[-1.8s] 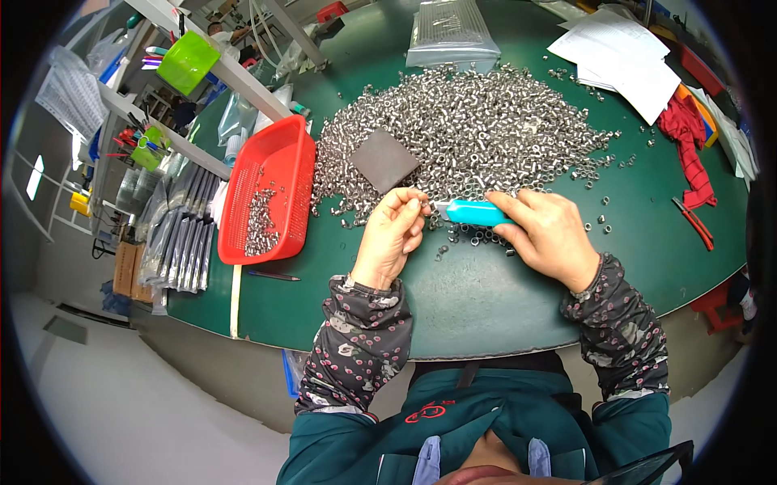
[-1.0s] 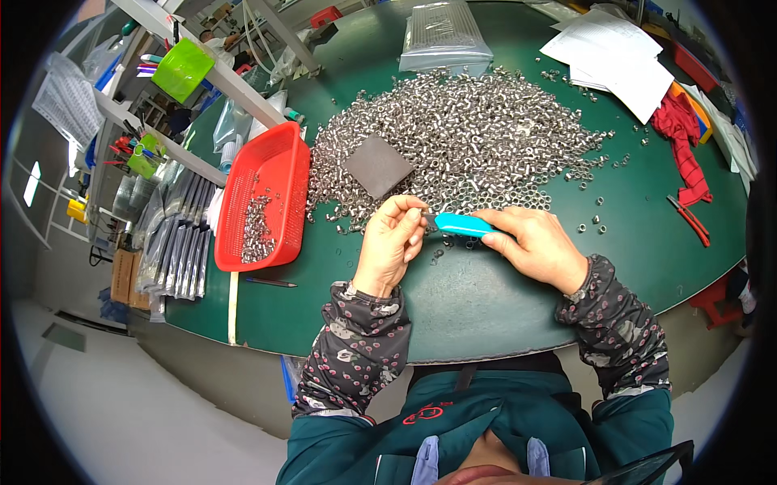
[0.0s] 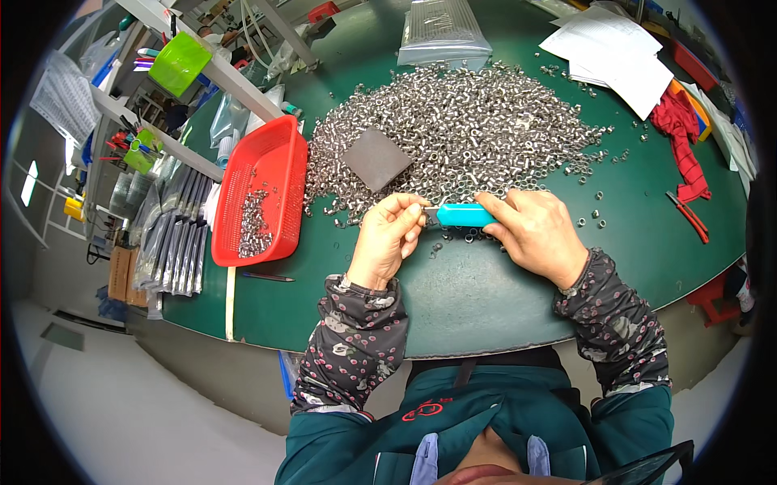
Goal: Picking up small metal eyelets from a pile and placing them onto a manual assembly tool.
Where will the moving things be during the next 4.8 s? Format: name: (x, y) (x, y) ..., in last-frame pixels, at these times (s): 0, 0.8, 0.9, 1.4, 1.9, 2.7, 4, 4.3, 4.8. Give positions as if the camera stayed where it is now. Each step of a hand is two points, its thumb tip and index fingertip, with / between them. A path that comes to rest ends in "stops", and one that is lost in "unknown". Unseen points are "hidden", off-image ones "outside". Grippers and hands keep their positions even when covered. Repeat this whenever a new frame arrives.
teal utility knife: (471, 215) (463, 241) (469, 253) (469, 235) (472, 248) (458, 322) (464, 308) (468, 271) (442, 206)
small metal eyelet: (424, 209) (405, 197) (404, 197) (410, 197) (415, 198) (412, 195) (413, 201) (412, 196) (406, 197)
left hand: (417, 205)/(424, 203) (394, 191)/(412, 200) (393, 192)/(411, 200) (398, 195)/(412, 189) (410, 200)/(412, 191) (413, 201)/(410, 189) (414, 204)/(413, 197) (406, 198)/(411, 200) (434, 215)/(441, 212)
right hand: (492, 230)/(486, 202) (489, 254)/(488, 227) (490, 257)/(487, 234) (495, 249)/(493, 224) (487, 269)/(489, 236) (486, 306)/(483, 298) (493, 299)/(487, 288) (493, 273)/(481, 259) (448, 224)/(446, 190)

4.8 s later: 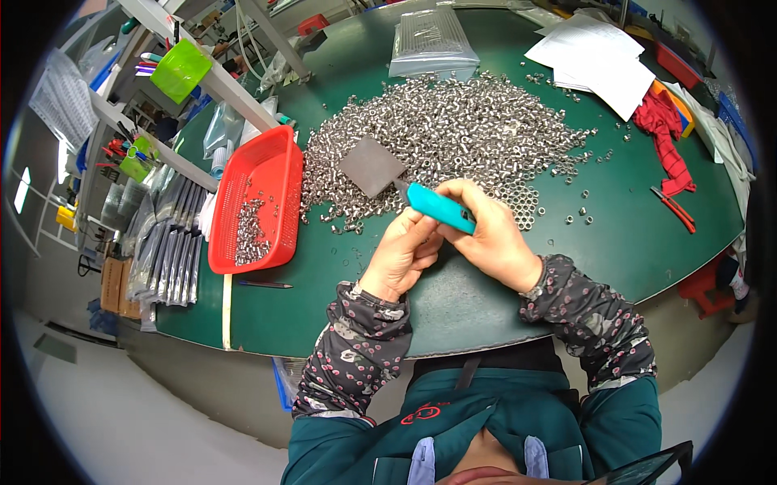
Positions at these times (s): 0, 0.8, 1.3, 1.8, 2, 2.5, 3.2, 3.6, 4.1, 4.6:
teal utility knife: (439, 209) (456, 206) (449, 216) (446, 221) (447, 222) (448, 223) (449, 220) stops
left hand: (431, 218)/(438, 216) (382, 201)/(396, 200) (382, 201)/(396, 200) (388, 201)/(395, 201) (389, 202)/(395, 201) (390, 203)/(397, 204) (391, 204)/(400, 208) unknown
right hand: (446, 226)/(444, 193) (478, 227)/(471, 196) (474, 236)/(465, 206) (471, 241)/(460, 213) (470, 241)/(460, 213) (472, 241)/(460, 214) (475, 238)/(465, 207) (480, 234)/(464, 201) (482, 228)/(465, 198) unknown

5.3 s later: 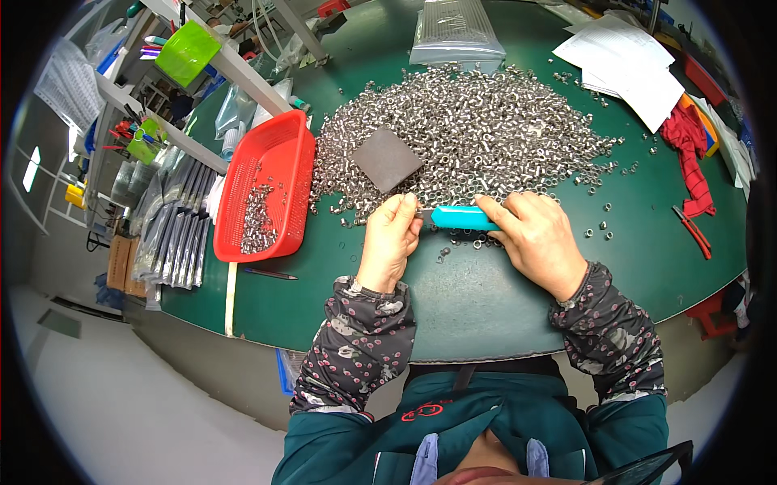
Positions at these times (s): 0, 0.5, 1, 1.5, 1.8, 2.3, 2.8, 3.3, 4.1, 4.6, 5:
small metal eyelet: (418, 209) (416, 210) (417, 212) (417, 220) (420, 227) (427, 234) (418, 207) (418, 205) (419, 211) (420, 210) (411, 203)
left hand: (411, 195)/(417, 210) (406, 195)/(418, 211) (405, 194)/(418, 214) (416, 202)/(418, 223) (424, 211)/(415, 233) (432, 220)/(420, 244) (405, 198)/(417, 207) (409, 200)/(412, 196) (410, 205)/(415, 203) (412, 205)/(417, 206) (399, 195)/(412, 203)
right hand: (501, 234)/(485, 199) (493, 243)/(484, 211) (494, 241)/(483, 207) (500, 239)/(484, 206) (505, 233)/(487, 207) (515, 223)/(490, 202) (506, 234)/(494, 199) (491, 242)/(482, 209) (495, 237)/(482, 202) (500, 232)/(486, 199) (505, 226)/(494, 190)

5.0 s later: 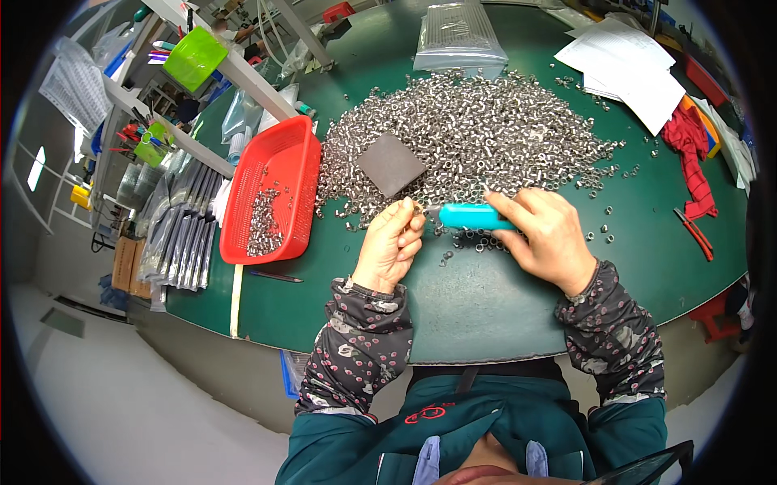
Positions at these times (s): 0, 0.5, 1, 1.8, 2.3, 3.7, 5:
teal utility knife: (477, 217) (468, 260) (476, 228) (479, 227) (477, 228) (488, 206) (485, 209)
right hand: (508, 230)/(497, 195) (498, 269)/(493, 247) (500, 243)/(502, 216) (501, 241)/(503, 216) (502, 241)/(500, 212) (508, 223)/(509, 198) (506, 225)/(509, 202)

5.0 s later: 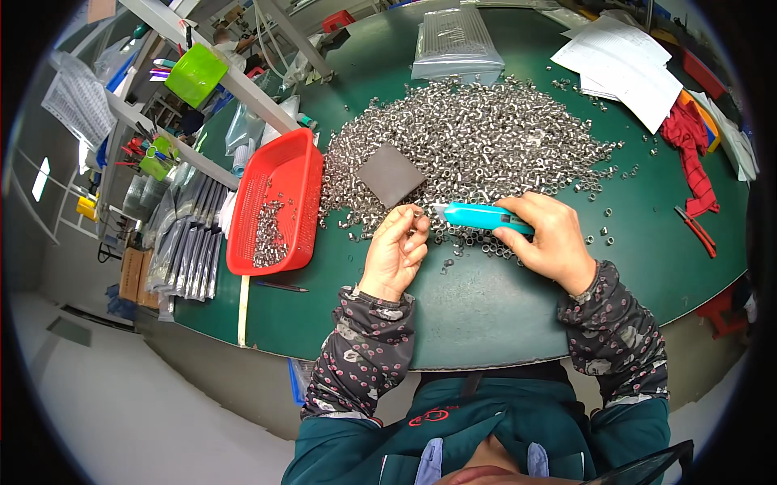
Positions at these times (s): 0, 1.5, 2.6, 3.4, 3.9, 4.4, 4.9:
teal utility knife: (483, 217) (512, 192) (473, 232) stops
small metal eyelet: (418, 216) (444, 226) hidden (422, 221) stops
left hand: (406, 212)/(415, 212) (433, 218)/(448, 226) unknown
right hand: (504, 233)/(506, 209) (500, 217)/(511, 221) (492, 250)/(495, 229) (488, 253)/(493, 231) (491, 250)/(496, 229) stops

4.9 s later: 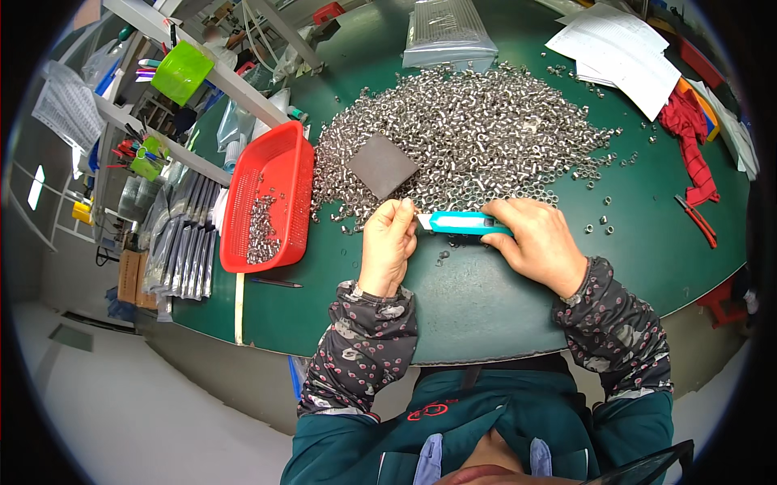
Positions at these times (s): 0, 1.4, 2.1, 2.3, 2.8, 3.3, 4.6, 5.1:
teal utility knife: (469, 223) (469, 218) (468, 222) (468, 223) (468, 223) (469, 218) (466, 244) (467, 253)
left hand: (405, 199)/(411, 217) (416, 210)/(423, 221) (405, 204)/(410, 198) (407, 206)/(411, 199) (408, 207)/(413, 202) (409, 208)/(417, 204) (389, 197)/(408, 210) (385, 196)/(406, 211)
right hand: (492, 239)/(493, 214) (510, 222)/(502, 207) (487, 239)/(487, 219) (488, 239)/(487, 222) (488, 238)/(489, 218) (495, 236)/(495, 210) (496, 250)/(493, 226) (500, 259)/(494, 238)

